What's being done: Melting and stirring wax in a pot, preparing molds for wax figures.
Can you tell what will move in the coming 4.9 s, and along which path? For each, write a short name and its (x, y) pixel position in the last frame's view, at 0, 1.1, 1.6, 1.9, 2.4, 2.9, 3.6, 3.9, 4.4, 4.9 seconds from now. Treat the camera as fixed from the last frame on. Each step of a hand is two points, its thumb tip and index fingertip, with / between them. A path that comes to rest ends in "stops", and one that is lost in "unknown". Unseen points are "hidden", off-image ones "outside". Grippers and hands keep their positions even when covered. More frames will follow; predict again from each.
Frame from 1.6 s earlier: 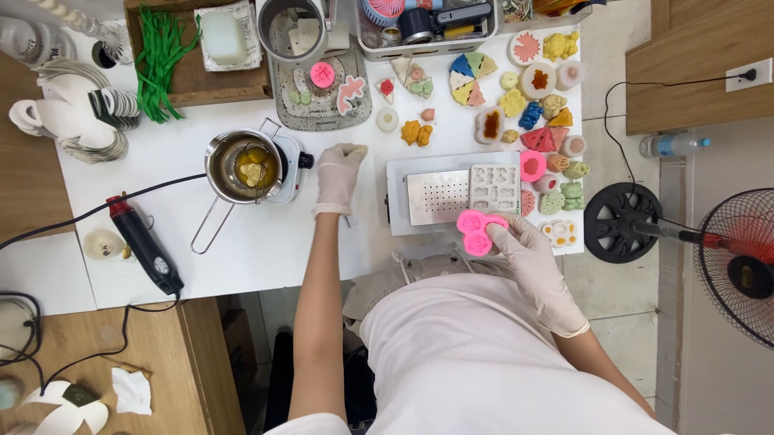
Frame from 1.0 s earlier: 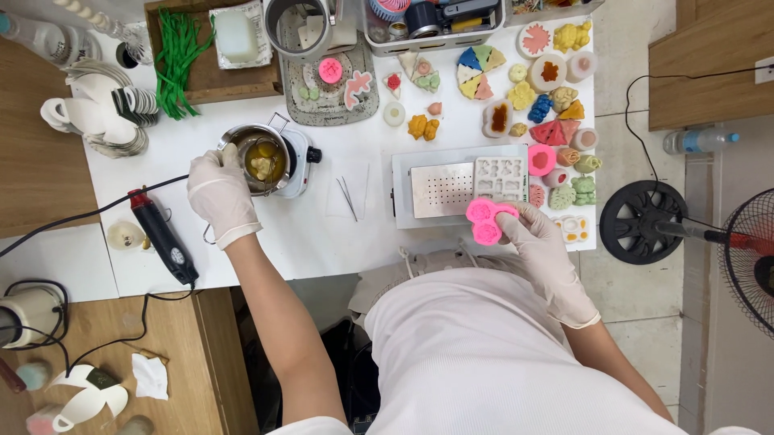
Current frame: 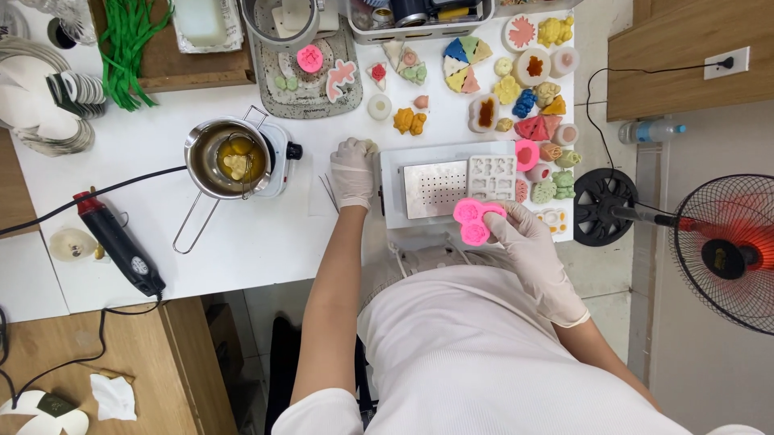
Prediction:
pink three-cavity silicone mold: (476, 220) (477, 206) (430, 201) (352, 146) (353, 133) (358, 132) (356, 132) (348, 130) (335, 133) (327, 134)
left hand: (373, 149)/(372, 146) (205, 146)/(214, 159) (313, 172)/(310, 156) (319, 212)/(319, 198) (304, 216)/(290, 202) (315, 216)/(304, 204) (312, 210)/(307, 189) stops
right hand: (489, 217)/(483, 210) (489, 205)/(484, 199) (450, 196)/(433, 193) (366, 148)/(361, 144) (357, 145)/(355, 144) (358, 141)/(369, 139) (367, 150)/(372, 130) (350, 149)/(361, 116) (343, 149)/(341, 113) (333, 149)/(333, 110)

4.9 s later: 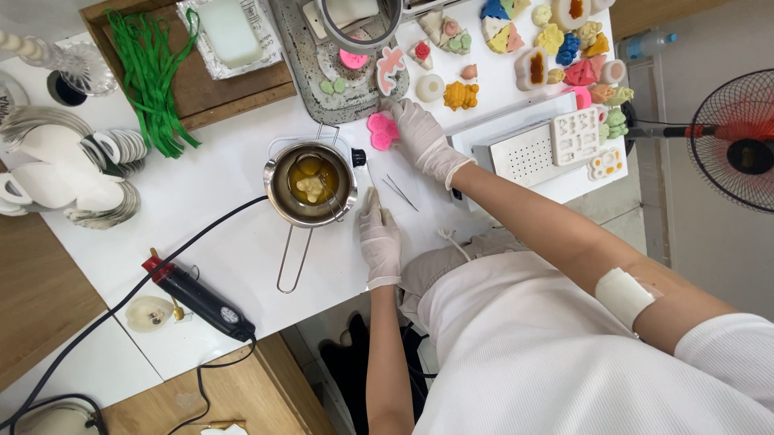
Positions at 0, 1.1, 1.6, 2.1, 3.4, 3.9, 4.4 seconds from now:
white rectangular silicone mold: (576, 137) (576, 137) (576, 137) (576, 137) (576, 137) (575, 138) (538, 158)
left hand: (385, 212)/(373, 189) (431, 171)/(392, 127) (484, 134)/(446, 89) (531, 203)/(450, 194) (720, 260)/(711, 256) (532, 250)/(528, 240) (564, 221)/(556, 214)
right hand: (392, 145)/(387, 103) (462, 330)/(463, 288) (525, 344)/(539, 328) (639, 310)/(610, 287) outside (573, 179)/(581, 91) (538, 183)/(535, 127)

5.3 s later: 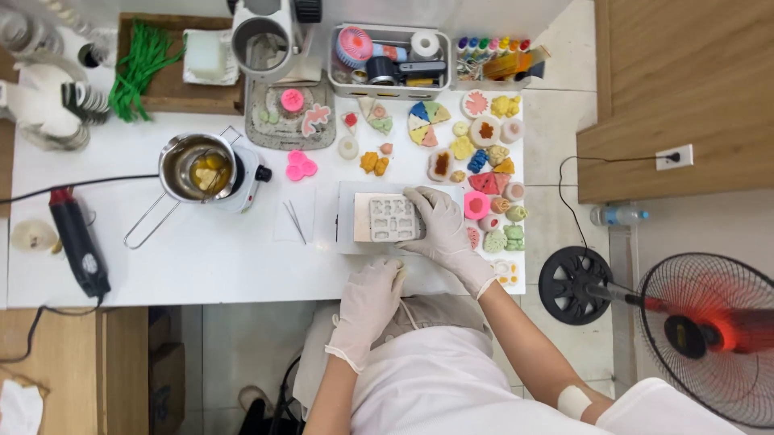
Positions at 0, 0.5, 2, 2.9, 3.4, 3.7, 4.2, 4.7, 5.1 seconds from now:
white rectangular silicone mold: (393, 219) (376, 219) stops
large yellow wax figure: (505, 105) (505, 105) (505, 105) (505, 105) (505, 105) (505, 105) (505, 105) (492, 98) (502, 94)
left hand: (404, 276)/(398, 269) (367, 288)/(367, 275) (172, 205)/(208, 219) (286, 252)/(277, 230) (352, 257)/(329, 228) (371, 268)/(347, 242) (358, 296)/(325, 287) (365, 296)/(329, 291) (369, 294)/(334, 290)
right hand: (403, 249)/(408, 192) (384, 250)/(394, 196) (218, 176)/(223, 167) (335, 301)/(332, 289) (491, 240)/(488, 230) (551, 165)/(557, 150) (495, 107)/(495, 92) (494, 120)/(492, 95) (498, 118)/(502, 95)

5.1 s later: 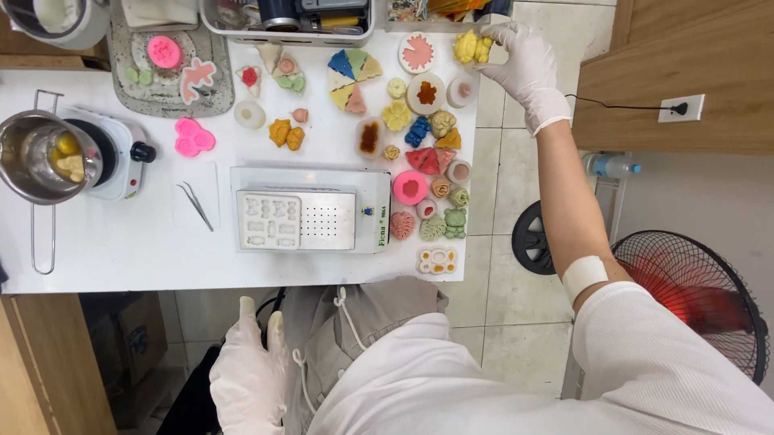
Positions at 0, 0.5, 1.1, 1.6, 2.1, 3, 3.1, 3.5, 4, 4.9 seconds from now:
large yellow wax figure: (473, 47) (483, 115) (188, 344) outside outside outside outside outside stops
small metal spoon: hidden hidden hidden hidden (129, 187) (129, 187) (129, 187) (129, 187) (120, 170) (114, 170)
left hand: (280, 317)/(243, 307) (300, 299)/(275, 271) (183, 308)/(173, 248) (93, 316)/(130, 275) (69, 277)/(105, 245) (27, 234)/(38, 201) (28, 233)/(36, 199) (50, 235)/(60, 205) (68, 245)/(64, 212) (67, 249)/(65, 217)
right hand: (478, 70)/(485, 36) (485, 132)/(503, 91) (266, 325)/(249, 285) (96, 352)/(79, 306) (66, 321)/(55, 270) (140, 206)/(161, 189) (143, 207)/(161, 184) (140, 200)/(134, 157) (149, 194)/(151, 175) (146, 201)/(129, 176)

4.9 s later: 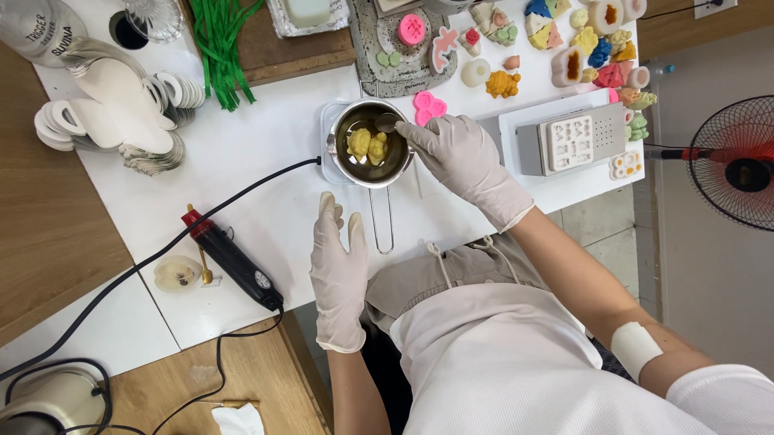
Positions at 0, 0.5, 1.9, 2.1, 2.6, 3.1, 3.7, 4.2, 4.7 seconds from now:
small metal spoon: (388, 123) (395, 160) (394, 138) (393, 144) (386, 140) (369, 133) (380, 133) (390, 133) (397, 144)
right hand: (416, 148)/(402, 125) (420, 147)/(419, 140) (400, 117)/(412, 131) (396, 124)/(410, 134) (386, 127)/(398, 130) (371, 125)/(388, 125) (380, 137)/(379, 124) (401, 126)/(396, 124) (417, 112)/(408, 122)

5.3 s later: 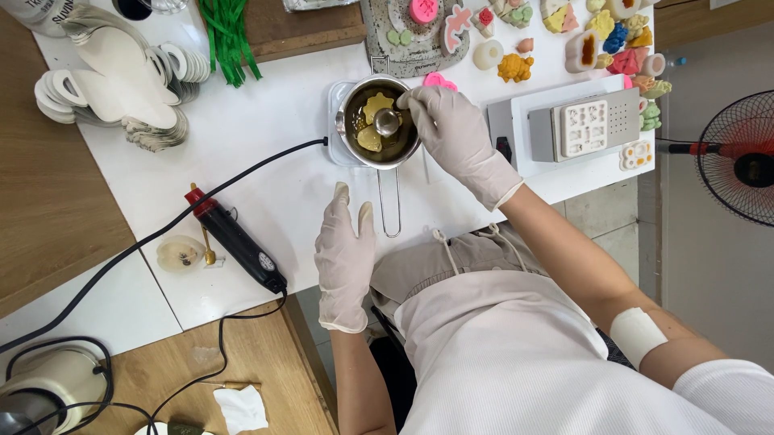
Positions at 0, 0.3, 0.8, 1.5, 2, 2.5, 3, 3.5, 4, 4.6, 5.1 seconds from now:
small metal spoon: (388, 121) (382, 129) (374, 136) (374, 91) (390, 90) (360, 102) (349, 71) (339, 82) (335, 82) hidden hidden
left hand: (366, 207)/(343, 186) (369, 207)/(347, 185) (372, 208)/(349, 185) (378, 205)/(336, 188) (393, 199)/(345, 187) (395, 220)/(347, 214) (400, 233)/(356, 230) (397, 230)/(352, 228) (388, 239)/(343, 238) (379, 246)/(337, 249) (379, 241)/(336, 243)
right hand: (415, 103)/(412, 101) (401, 138)/(400, 125) (404, 153)/(385, 136) (405, 107)/(391, 93) (406, 107)/(384, 90) (386, 101)/(368, 87) (371, 69)/(356, 57) (363, 86)/(341, 74) (369, 77)/(341, 78) (362, 73)/(332, 82) (367, 66)/(341, 70)

